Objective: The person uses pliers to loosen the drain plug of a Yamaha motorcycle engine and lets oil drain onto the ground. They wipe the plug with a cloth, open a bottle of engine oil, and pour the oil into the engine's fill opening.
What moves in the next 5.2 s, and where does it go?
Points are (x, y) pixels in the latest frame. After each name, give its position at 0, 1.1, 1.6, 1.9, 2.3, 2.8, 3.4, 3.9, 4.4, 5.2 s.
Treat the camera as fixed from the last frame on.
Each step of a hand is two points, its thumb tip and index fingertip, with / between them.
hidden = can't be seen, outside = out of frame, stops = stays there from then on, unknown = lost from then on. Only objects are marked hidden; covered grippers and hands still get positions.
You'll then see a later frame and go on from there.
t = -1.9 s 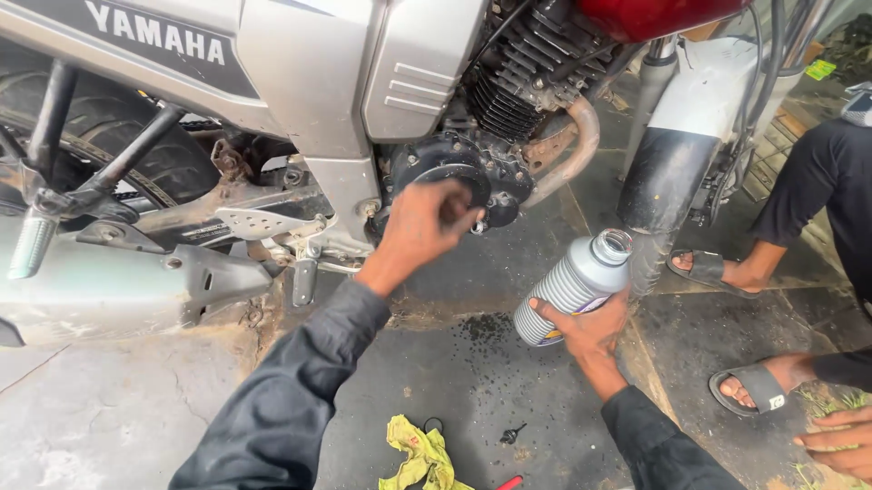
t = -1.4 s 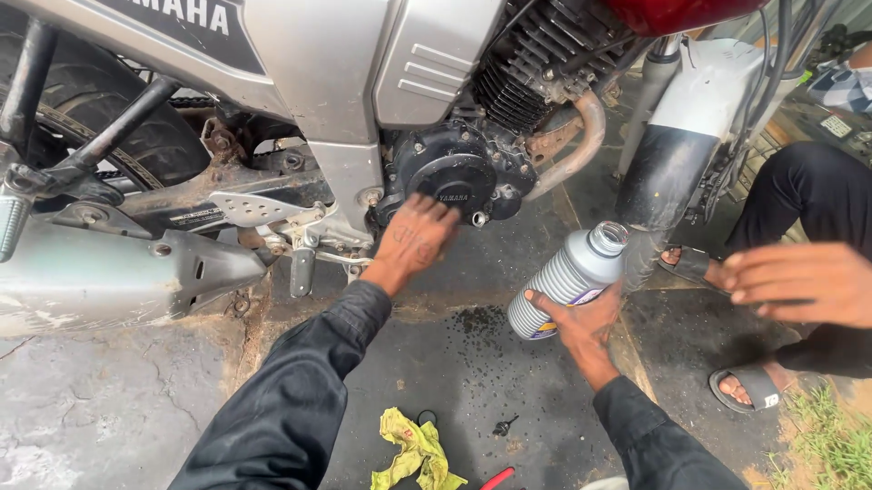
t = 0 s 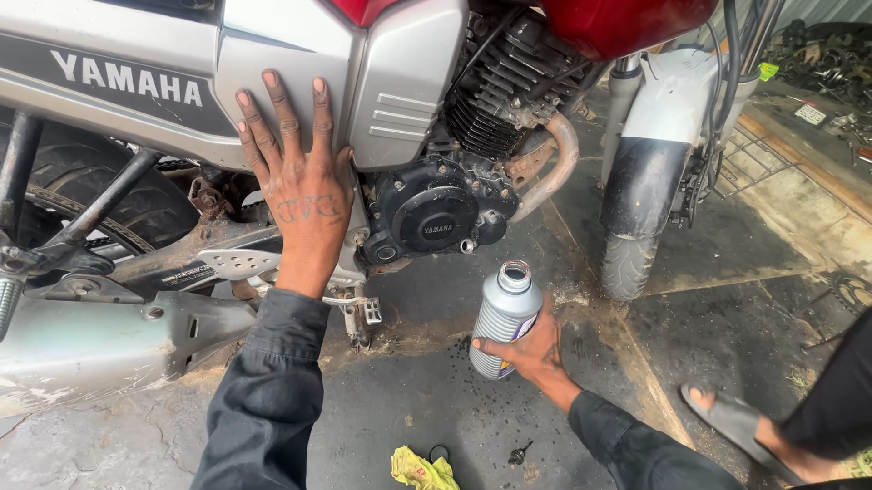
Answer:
grey engine oil bottle: (505, 321) (490, 319) (483, 326) (481, 328) (482, 337) (497, 348) (542, 327) (538, 288) (537, 278) (521, 265)
red and silver Yamaha motorcycle: (395, 157) hidden (401, 163) (408, 162) (402, 157) (394, 144) (384, 149) (366, 158) (382, 152) (376, 153)
right hand: (476, 345)/(520, 291) (463, 342)/(506, 290) (457, 348)/(494, 292) (456, 356)/(488, 294) (459, 364)/(489, 303) (472, 370)/(508, 312) (511, 345)/(569, 300) (509, 302)/(568, 255) (520, 303)/(561, 246) (507, 292)/(540, 232)

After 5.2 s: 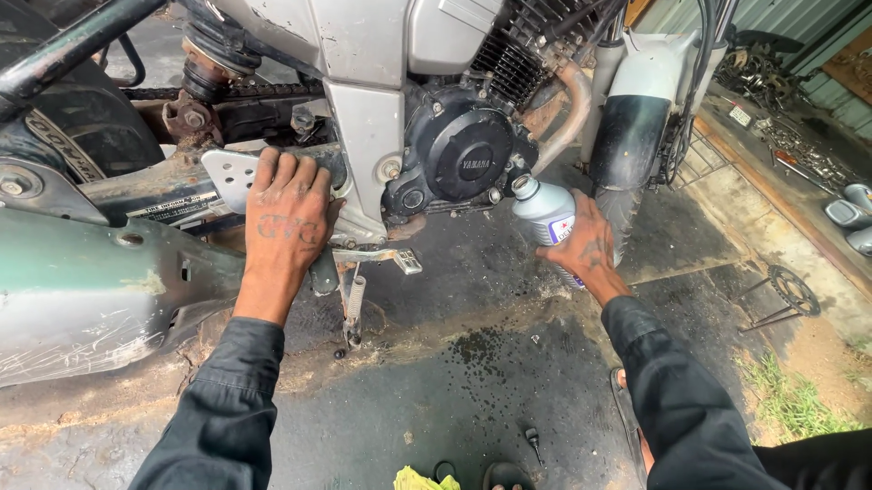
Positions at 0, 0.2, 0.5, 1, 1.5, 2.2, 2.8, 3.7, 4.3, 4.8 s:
grey engine oil bottle: (552, 226) (550, 227) (559, 244) (538, 321) (566, 313) (553, 327) (542, 328) (564, 334) (555, 323) (637, 200)
red and silver Yamaha motorcycle: (425, 93) (427, 93) (424, 86) (429, 73) (436, 82) (448, 69) (462, 72) (458, 81) (457, 42) (452, 42)
left hand: (341, 205)/(322, 178) (340, 201)/(321, 176) (339, 199)/(324, 175) (338, 197)/(325, 175) (344, 192)/(327, 168) (356, 185)/(333, 182) (357, 182)/(337, 167) (364, 189)/(337, 169) (358, 148)/(339, 125) (524, 252)/(482, 171)
right hand: (537, 254)/(572, 192) (538, 254)/(571, 195) (538, 268)/(573, 220) (518, 345)/(534, 314) (543, 320)/(586, 295) (531, 322)/(571, 311) (535, 335)/(572, 325) (554, 352)/(566, 314) (550, 331)/(552, 303) (626, 218)/(632, 189)

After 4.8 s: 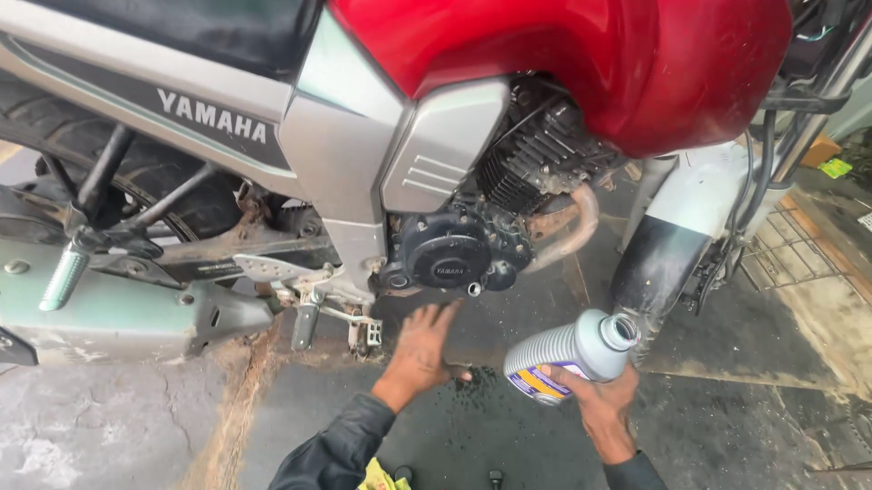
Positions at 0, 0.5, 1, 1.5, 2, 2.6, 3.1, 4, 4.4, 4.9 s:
grey engine oil bottle: (570, 358) (567, 368) (568, 358) (570, 359) (569, 361) (562, 361) (554, 389) (559, 440) (559, 408) (564, 356)
red and silver Yamaha motorcycle: (416, 208) (416, 208) (416, 208) (416, 208) (422, 199) (409, 207) (406, 208) (399, 182) (434, 190) (416, 190)
left hand: (459, 368)/(439, 294) (533, 430)/(519, 366) (553, 412)/(534, 360) (398, 302)/(350, 284) (324, 303)/(305, 321) (312, 295)/(297, 303) (310, 296)/(284, 293) (304, 279)/(274, 297) (314, 280)/(290, 273) (347, 312)/(328, 292)
right hand: (549, 372)/(574, 344) (535, 392)/(558, 355) (528, 378)/(594, 348) (537, 372)/(595, 341) (536, 369)/(595, 343) (534, 371)/(586, 342) (525, 400)/(573, 368) (524, 457)/(581, 422) (521, 411)/(588, 390) (531, 362)/(593, 329)

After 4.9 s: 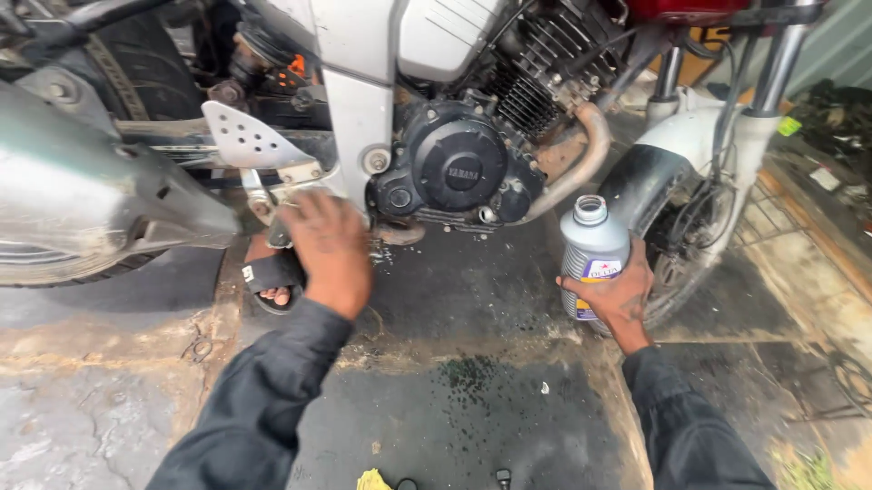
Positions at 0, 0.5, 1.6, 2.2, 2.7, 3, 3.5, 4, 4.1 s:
grey engine oil bottle: (594, 260) (552, 255) (541, 256) (544, 246) stops
left hand: (353, 228)/(330, 203) (525, 261)/(494, 251) (535, 254)/(513, 229) (532, 246)/(497, 228) (533, 249)/(483, 226) stops
right hand: (559, 274)/(620, 226) (528, 282)/(575, 229) (530, 268)/(565, 224) (527, 266)/(565, 213) (527, 261)/(566, 210) stops

